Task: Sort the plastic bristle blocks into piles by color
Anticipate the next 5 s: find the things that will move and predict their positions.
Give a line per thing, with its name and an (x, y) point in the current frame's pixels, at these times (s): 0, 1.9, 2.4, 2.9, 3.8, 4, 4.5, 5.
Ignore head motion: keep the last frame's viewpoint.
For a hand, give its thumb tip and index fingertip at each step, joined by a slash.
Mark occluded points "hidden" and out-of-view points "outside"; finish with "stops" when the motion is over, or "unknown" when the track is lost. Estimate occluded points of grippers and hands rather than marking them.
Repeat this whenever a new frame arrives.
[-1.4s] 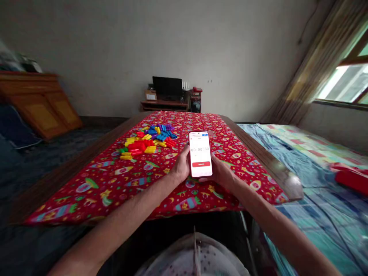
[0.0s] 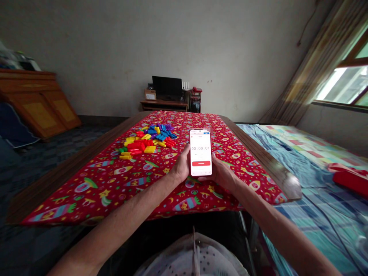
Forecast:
pile of multicolored plastic blocks: (148, 141) (148, 141) (148, 141) (155, 144) (168, 154) (169, 152) (177, 150) (192, 150)
left hand: (190, 143)/(201, 143) (186, 153)/(187, 145) (142, 137)/(132, 133) (139, 123)/(142, 124) (172, 120)/(175, 122) (189, 128)/(192, 131) (157, 143)/(158, 133) (183, 156)/(183, 136)

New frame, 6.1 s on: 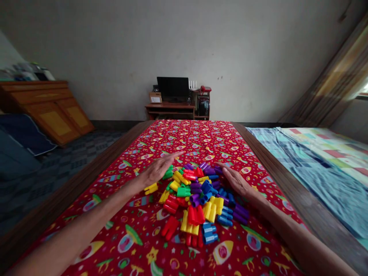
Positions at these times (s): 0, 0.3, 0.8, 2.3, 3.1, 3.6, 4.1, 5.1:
pile of multicolored plastic blocks: (197, 199) (191, 202) (190, 195) stops
purple plastic block: hidden hidden hidden hidden (204, 171) (210, 158) (241, 153) (244, 152)
left hand: (175, 162)/(183, 156) (168, 177)/(173, 165) (193, 247)/(207, 222) (169, 169)/(173, 166) stops
right hand: (223, 168)/(214, 165) (208, 176)/(198, 170) (220, 227)/(213, 197) (200, 167)/(190, 167) (232, 151)/(230, 145) (212, 160)/(210, 161) (242, 152)/(239, 150) (212, 178)/(206, 178)

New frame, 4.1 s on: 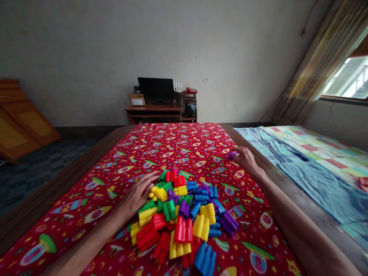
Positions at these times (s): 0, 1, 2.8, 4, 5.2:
blue plastic block: hidden (201, 186) (207, 157) stops
purple plastic block: (205, 187) hidden (242, 153) (237, 154) (237, 154)
blue plastic block: (213, 192) (213, 192) (213, 192) (216, 163) (214, 160)
blue plastic block: hidden hidden (192, 186) (192, 186) (206, 163)
right hand: (234, 155)/(231, 153) (206, 189)/(199, 190) (240, 153)/(238, 148) (218, 159)/(215, 161) (206, 164)/(202, 165)

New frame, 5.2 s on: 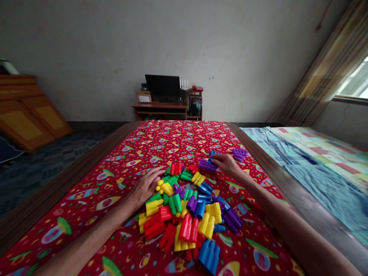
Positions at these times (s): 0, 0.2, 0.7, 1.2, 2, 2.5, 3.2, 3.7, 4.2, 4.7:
blue plastic block: (212, 160) (198, 165) (211, 156) (213, 156) (217, 155) stops
purple plastic block: (207, 165) (191, 171) (171, 176) (170, 175) (169, 172) (181, 179) (243, 147) (242, 150) (240, 153) (240, 153)
red plastic block: (193, 169) (193, 169) (193, 169) (193, 169) (193, 169) (193, 169) (193, 169) (193, 169) (198, 171) (213, 165)
left hand: (160, 177)/(166, 172) (162, 173)/(168, 164) (176, 178)/(175, 174) (176, 178)/(175, 173) (172, 174)/(172, 163) (177, 182)/(176, 167) (171, 179)/(178, 175) (168, 177)/(174, 167) (166, 174)/(169, 178) (179, 176)/(183, 168)
right hand: (211, 161)/(208, 161) (199, 168)/(195, 166) (212, 157)/(209, 157) (204, 161)/(200, 164) (246, 152)/(246, 156) (197, 173)/(194, 173) (244, 148)/(243, 152) (226, 151)/(227, 158) (196, 177)/(192, 169) (211, 171)/(207, 164)

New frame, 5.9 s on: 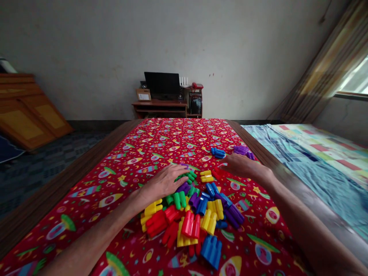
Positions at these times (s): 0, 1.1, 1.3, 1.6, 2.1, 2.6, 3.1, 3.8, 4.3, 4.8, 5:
pile of multicolored plastic blocks: (189, 213) (174, 214) (175, 213) (169, 212) stops
yellow plastic block: (206, 176) (202, 176) (205, 165) (237, 164) (248, 174) (246, 185) stops
yellow plastic block: hidden hidden hidden (185, 183) (185, 183) (184, 185) (236, 162) (244, 169) (251, 175) stops
blue plastic block: hidden hidden (199, 188) (199, 188) (199, 188) (199, 188) (199, 188) (199, 188) (203, 172) (217, 152) (217, 152)
left hand: (187, 177)/(190, 171) (192, 205)/(194, 202) (187, 192)/(190, 187) (166, 166)/(169, 160) (162, 166)/(170, 160) (163, 168)/(170, 165) stops

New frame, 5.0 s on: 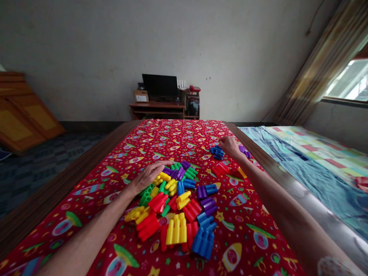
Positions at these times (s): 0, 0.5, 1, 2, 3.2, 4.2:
purple plastic block: (186, 165) (184, 167) (194, 150) (242, 149) stops
green plastic block: (191, 173) (191, 173) (191, 173) (191, 173) (213, 155) hidden
right hand: (221, 143)/(219, 146) (187, 178)/(180, 174) (198, 152)/(192, 150) (241, 143)/(238, 144) (215, 154)/(213, 156) (182, 182)/(174, 177)

